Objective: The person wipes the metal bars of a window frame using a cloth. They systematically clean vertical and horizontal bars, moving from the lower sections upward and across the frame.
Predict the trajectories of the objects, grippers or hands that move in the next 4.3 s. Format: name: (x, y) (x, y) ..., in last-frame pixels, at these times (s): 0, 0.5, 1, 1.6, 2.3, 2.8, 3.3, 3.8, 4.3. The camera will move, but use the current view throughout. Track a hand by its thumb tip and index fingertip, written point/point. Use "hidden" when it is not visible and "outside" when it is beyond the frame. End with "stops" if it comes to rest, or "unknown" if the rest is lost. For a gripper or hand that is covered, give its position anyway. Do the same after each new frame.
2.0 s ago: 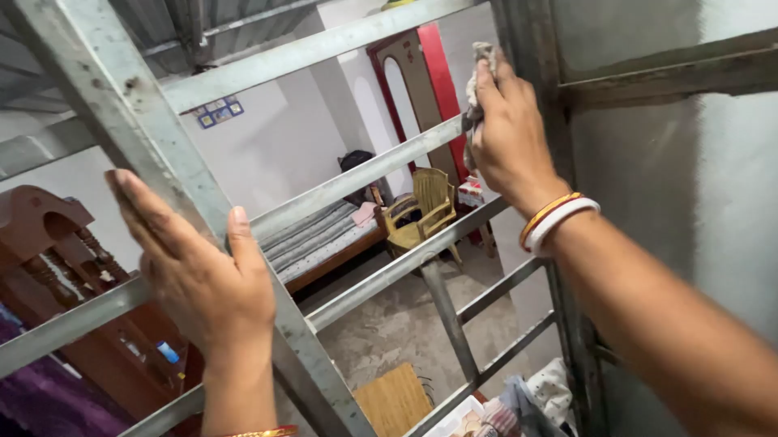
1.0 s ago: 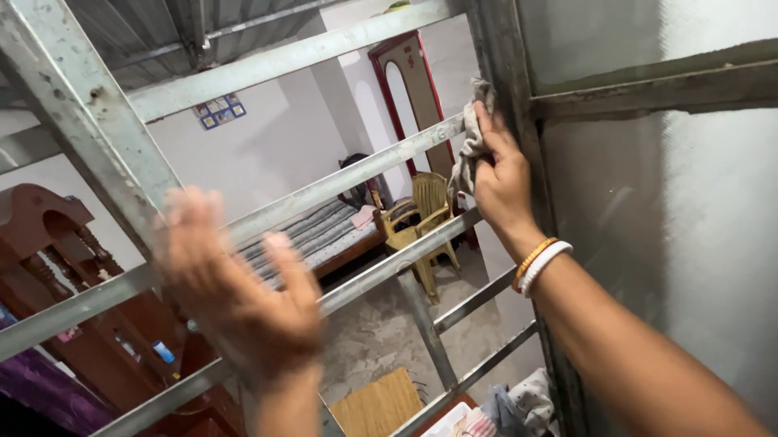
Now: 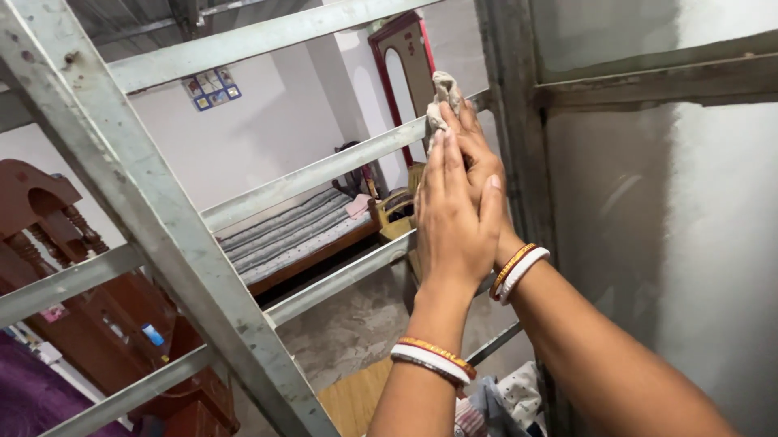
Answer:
grey-white wiping cloth: (440, 102) (428, 101) (428, 97) (417, 106) (389, 110) (376, 112) (368, 116) (377, 137) (382, 132)
left hand: (494, 181)/(446, 132) (476, 182)/(431, 130) (483, 184)/(435, 133) (468, 180)/(421, 131) (447, 190)/(397, 141) (430, 197)/(380, 150) (421, 216)/(377, 161) (260, 272)/(202, 230) (231, 261)/(120, 266)
right hand: (439, 143)/(439, 102) (425, 150)/(430, 102) (433, 146)/(430, 104) (415, 150)/(417, 104) (391, 160)/(388, 110) (381, 163)/(375, 114) (371, 152)/(366, 105) (401, 180)/(373, 112) (405, 177)/(380, 106)

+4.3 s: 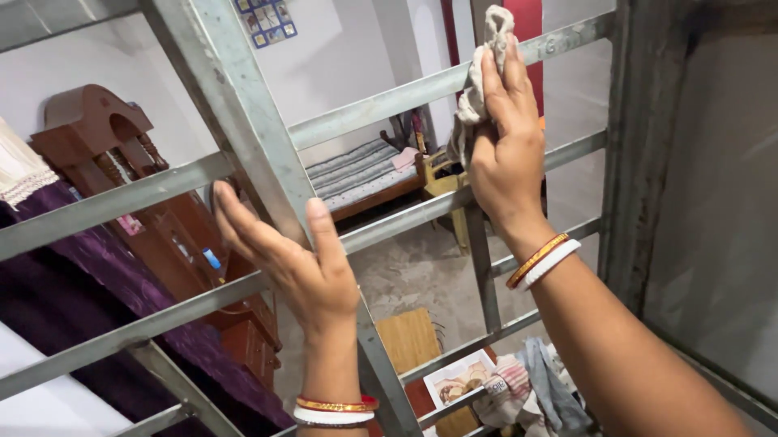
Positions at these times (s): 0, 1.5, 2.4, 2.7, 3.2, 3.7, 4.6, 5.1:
grey-white wiping cloth: (479, 79) (429, 94) (338, 123) (366, 112) (344, 119) (274, 125) (281, 180) (290, 198)
left hand: (317, 201)/(219, 192) (233, 190)/(264, 204) (235, 186)/(267, 197) (242, 185)/(276, 210) (245, 188)/(273, 208) (250, 188)/(271, 202) (244, 186)/(269, 197) (239, 189)/(267, 196)
right hand: (494, 131)/(483, 48) (453, 143)/(424, 75) (366, 166)/(338, 118) (388, 154)/(360, 97) (372, 166)/(342, 111) (325, 174)/(280, 126) (321, 227)/(290, 209) (323, 244)/(297, 226)

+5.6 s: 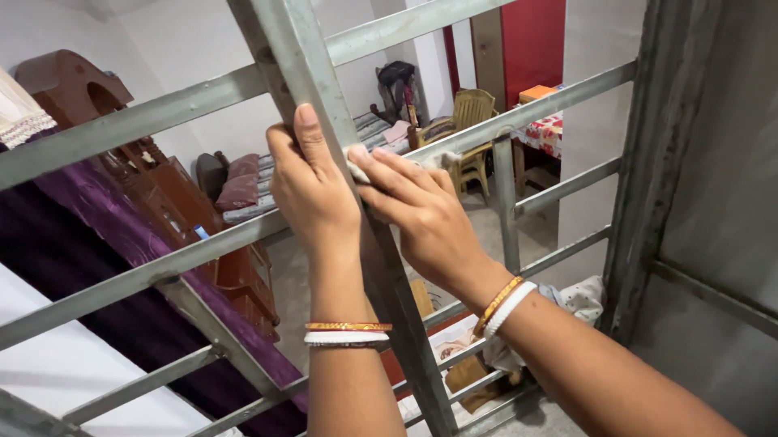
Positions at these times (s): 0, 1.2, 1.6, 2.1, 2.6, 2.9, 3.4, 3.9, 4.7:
grey-white wiping cloth: (359, 168) (372, 143) (367, 189) (375, 184) (375, 183) (433, 156) (451, 147) (473, 135) (464, 149)
left hand: (305, 113)/(314, 138) (314, 144)/(303, 141) (336, 189)/(305, 178) (330, 195)/(299, 185) (332, 195)/(298, 183) (331, 195)/(298, 185) (334, 193)/(304, 183) (331, 193)/(301, 182) (414, 203)/(394, 163)
right hand: (386, 203)/(359, 186) (408, 189)/(383, 152) (391, 227)/(374, 211) (406, 222)/(381, 192) (410, 227)/(383, 194) (455, 191)/(438, 155) (469, 186)/(454, 145) (487, 178)/(474, 135) (500, 186)/(474, 146)

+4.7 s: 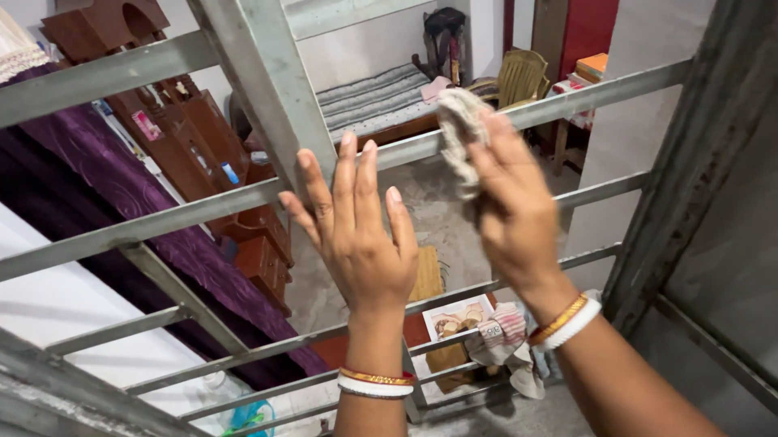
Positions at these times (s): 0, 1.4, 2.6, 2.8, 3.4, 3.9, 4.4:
grey-white wiping cloth: (459, 138) (533, 119) (583, 123) (624, 121) (607, 116) (620, 110) (625, 106)
left hand: (390, 194)/(372, 147) (362, 200)/(370, 150) (455, 173)/(447, 120) (449, 176)/(448, 124) (442, 176)/(444, 123) stops
right hand: (496, 186)/(470, 138) (546, 172)/(534, 124) (597, 181)/(596, 114) (629, 162)/(644, 92) (613, 166)/(625, 90) (621, 156)/(639, 83) (628, 155)/(649, 75)

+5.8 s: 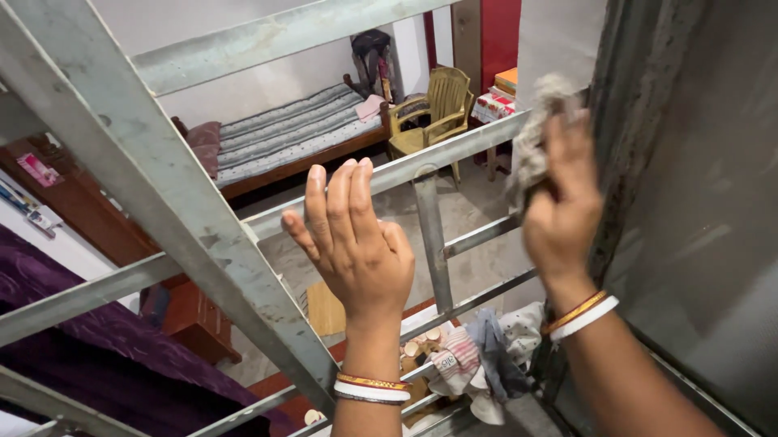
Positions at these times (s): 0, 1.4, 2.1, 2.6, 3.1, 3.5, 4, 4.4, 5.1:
grey-white wiping cloth: (536, 136) (426, 166) (425, 144) (390, 158) (332, 174) (287, 184) (195, 123) (214, 216) (240, 226)
left hand: (370, 221)/(363, 160) (381, 228)/(363, 161) (455, 250)/(423, 197) (422, 256)/(391, 205) (372, 272)/(340, 220) (340, 290)/(305, 239) (315, 285)/(257, 215) (313, 309)/(253, 248) (311, 337)/(282, 282)
right hand: (552, 186)/(554, 114) (450, 205)/(435, 162) (426, 203)/(432, 155) (396, 210)/(408, 154) (346, 227)/(345, 171) (318, 239)/(304, 185) (263, 186)/(218, 122) (263, 240)/(201, 203) (299, 247)/(249, 220)

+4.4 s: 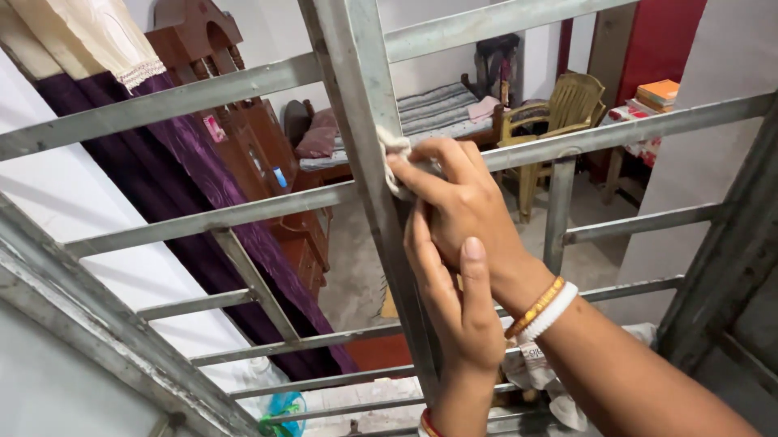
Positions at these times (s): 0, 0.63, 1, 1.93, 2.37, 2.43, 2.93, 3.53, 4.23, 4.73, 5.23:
grey-white wiping cloth: (395, 163) (409, 174) (399, 173) (348, 11) outside outside outside outside (346, 35) (356, 73) (356, 104)
left hand: (472, 240)/(423, 190) (453, 268)/(431, 225) (408, 261)/(385, 229) (360, 98)/(331, 13) outside (293, 13)/outside outside outside (316, 83)/(329, 25) (327, 121)/(337, 73) (334, 155)/(343, 109)
right hand: (422, 188)/(392, 150) (448, 200)/(420, 169) (417, 215)/(396, 176) (400, 52)/(392, 31) outside outside outside outside (386, 73)/(345, 9) (399, 109)/(357, 53) (396, 139)/(358, 92)

